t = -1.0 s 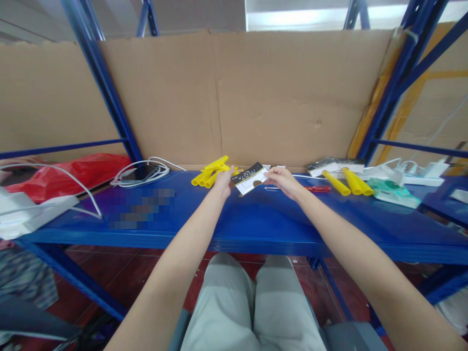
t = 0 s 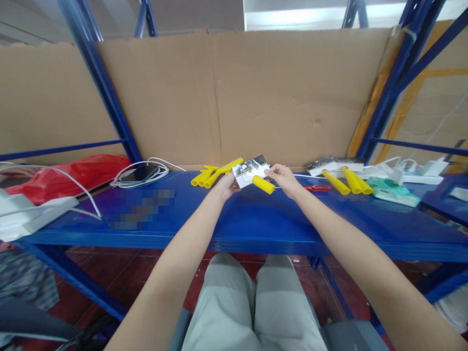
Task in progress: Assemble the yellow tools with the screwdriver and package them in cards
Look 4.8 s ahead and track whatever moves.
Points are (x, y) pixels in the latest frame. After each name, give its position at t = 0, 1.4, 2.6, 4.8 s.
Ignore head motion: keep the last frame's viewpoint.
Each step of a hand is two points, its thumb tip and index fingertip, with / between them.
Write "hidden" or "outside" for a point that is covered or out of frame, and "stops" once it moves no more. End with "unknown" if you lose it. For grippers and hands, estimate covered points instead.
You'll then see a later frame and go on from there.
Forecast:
black and white packaging card: (251, 172) (254, 172) (256, 175) (316, 166)
assembled yellow scraper: (250, 175) (265, 186) (270, 191) (329, 176)
left hand: (241, 170)/(245, 170) (237, 161)/(252, 168) (243, 175)/(243, 171) (242, 176)/(243, 173)
right hand: (261, 169)/(270, 174) (263, 168)/(272, 173) (264, 174)/(267, 168) (318, 174)/(317, 172)

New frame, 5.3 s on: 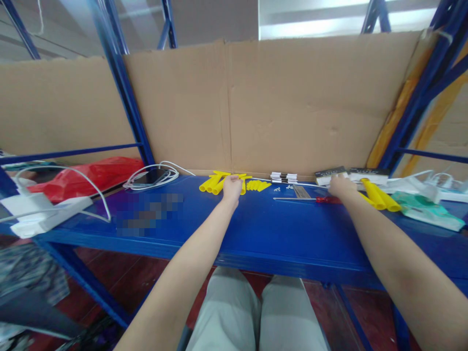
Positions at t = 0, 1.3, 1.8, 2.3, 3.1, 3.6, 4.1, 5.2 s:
yellow scraper handle: (237, 179) (237, 179) (237, 179) (234, 179) (269, 180) (281, 196) (260, 211) (253, 210)
left hand: (242, 182)/(241, 176) (238, 188)/(235, 185) (236, 187)/(232, 185) (229, 178)/(232, 176) (248, 178)/(252, 176) (273, 206)/(273, 196) (269, 206)/(274, 192) (262, 205)/(264, 193)
right hand: (331, 186)/(331, 179) (317, 197)/(311, 196) (318, 204)/(314, 205) (311, 204)/(310, 203) (301, 190)/(296, 183) (298, 185)/(292, 183) (280, 193)/(273, 189) (301, 190)/(303, 193)

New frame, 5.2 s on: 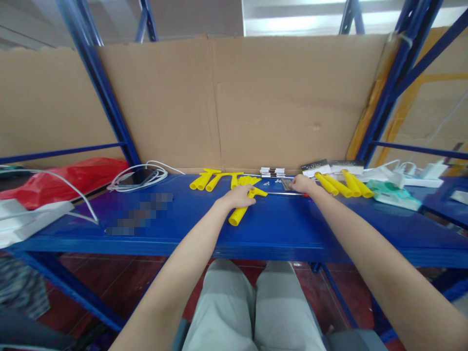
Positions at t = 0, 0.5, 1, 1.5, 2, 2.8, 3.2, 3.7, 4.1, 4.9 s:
yellow scraper handle: (244, 205) (243, 205) (243, 205) (243, 206) (243, 204) (246, 199) stops
metal scraper blade: (288, 184) (288, 184) (277, 178) (267, 187) (267, 188) (269, 181) (269, 182) (268, 182) (267, 186) (267, 188)
left hand: (253, 200)/(254, 188) (254, 200)/(255, 189) (252, 201)/(256, 189) (252, 201)/(259, 189) (253, 201)/(261, 189) (252, 199)/(260, 180) (250, 197)/(260, 179) (248, 196)/(261, 179) (250, 195)/(264, 182) (252, 194)/(264, 185)
right hand: (289, 184)/(291, 186) (287, 182)/(291, 183) (282, 179)/(283, 184) (270, 191)/(273, 192) (272, 195)/(275, 195) (275, 188)/(279, 190) (276, 191)/(278, 192) (274, 191)/(275, 191) (273, 195)/(275, 197) (266, 194)/(271, 195)

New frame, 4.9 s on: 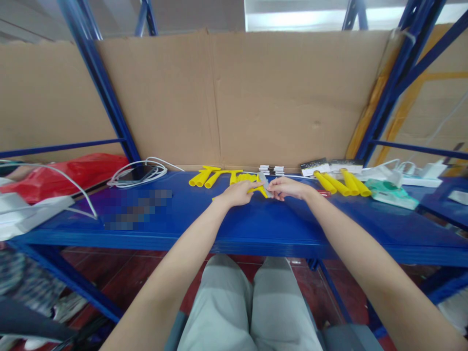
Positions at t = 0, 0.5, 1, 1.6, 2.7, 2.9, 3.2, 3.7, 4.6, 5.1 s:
yellow scraper handle: (244, 193) (244, 195) (247, 197) (248, 198) (231, 198) stops
metal scraper blade: (265, 185) (264, 190) (273, 196) (274, 197) (255, 195) stops
left hand: (251, 191)/(263, 183) (252, 197)/(262, 188) (257, 200)/(269, 192) (259, 202)/(272, 193) (245, 199)/(253, 196) stops
right hand: (265, 192)/(269, 193) (260, 195)/(267, 197) (262, 185)/(265, 190) (261, 185)/(266, 190) (279, 180)/(278, 184) (278, 180)/(275, 183) (264, 182)/(261, 179) (253, 182)/(251, 183) (260, 173)/(257, 175) (260, 182)/(259, 182)

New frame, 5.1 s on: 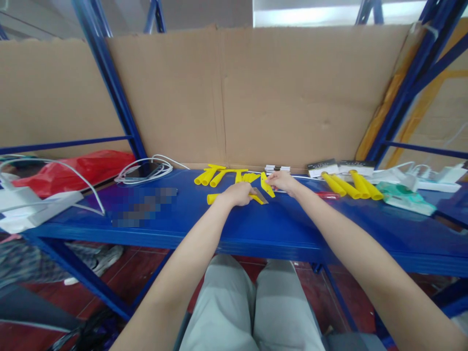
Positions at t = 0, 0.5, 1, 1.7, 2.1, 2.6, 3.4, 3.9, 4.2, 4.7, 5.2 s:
yellow scraper handle: (235, 197) (235, 197) (236, 197) (236, 197) (244, 194) (243, 197) stops
metal scraper blade: (261, 196) (261, 197) (262, 197) (264, 197) (273, 193) (274, 195) (271, 198) (271, 198) (272, 199) stops
yellow clamp plate: (267, 185) (261, 190) (259, 193) (260, 194) (269, 191) (269, 193) (267, 198) (267, 198) (267, 198) stops
small silver screw: hidden hidden hidden hidden hidden hidden hidden (279, 186) (278, 186) (268, 190) (267, 191)
left hand: (251, 197)/(257, 195) (250, 197)/(253, 192) (251, 198)/(254, 191) (251, 197)/(257, 195) (259, 192)/(264, 191) (260, 198)/(269, 193) (260, 202)/(267, 197) stops
right hand: (266, 182)/(265, 182) (259, 188)/(262, 187) (258, 189)/(254, 188) (259, 187)/(257, 184) (265, 184)/(265, 182) (271, 183)/(267, 180) (279, 186)/(270, 182) (279, 188)/(275, 191) (279, 188)/(276, 190) (269, 192)/(266, 193) (267, 192)/(266, 192)

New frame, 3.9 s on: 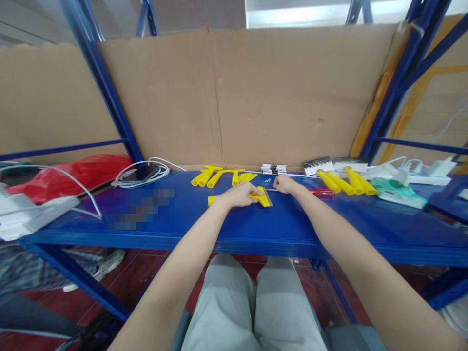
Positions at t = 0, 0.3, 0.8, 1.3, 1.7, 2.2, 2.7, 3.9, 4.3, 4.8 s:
yellow clamp plate: (263, 197) (264, 197) (265, 200) (265, 200) (266, 201) (266, 201) (265, 195) (259, 183) stops
small silver screw: (276, 185) (275, 184) (265, 189) (264, 190) (263, 190) (264, 189) (264, 188) hidden hidden hidden
left hand: (257, 201)/(263, 196) (257, 201)/(264, 196) (257, 203)/(265, 198) (258, 203)/(266, 198) (257, 203)/(267, 199) (259, 204)/(267, 200) (258, 199)/(265, 195) (252, 187)/(257, 186) (251, 185)/(251, 186) (253, 186)/(253, 187)
right hand: (276, 187)/(273, 189) (276, 187)/(273, 189) (266, 191)/(263, 192) (264, 191)/(264, 191) (264, 192)/(263, 190) (265, 190)/(265, 188) (261, 191)/(259, 183) (284, 178)/(278, 174) (292, 181)/(286, 179) (286, 182)/(279, 179)

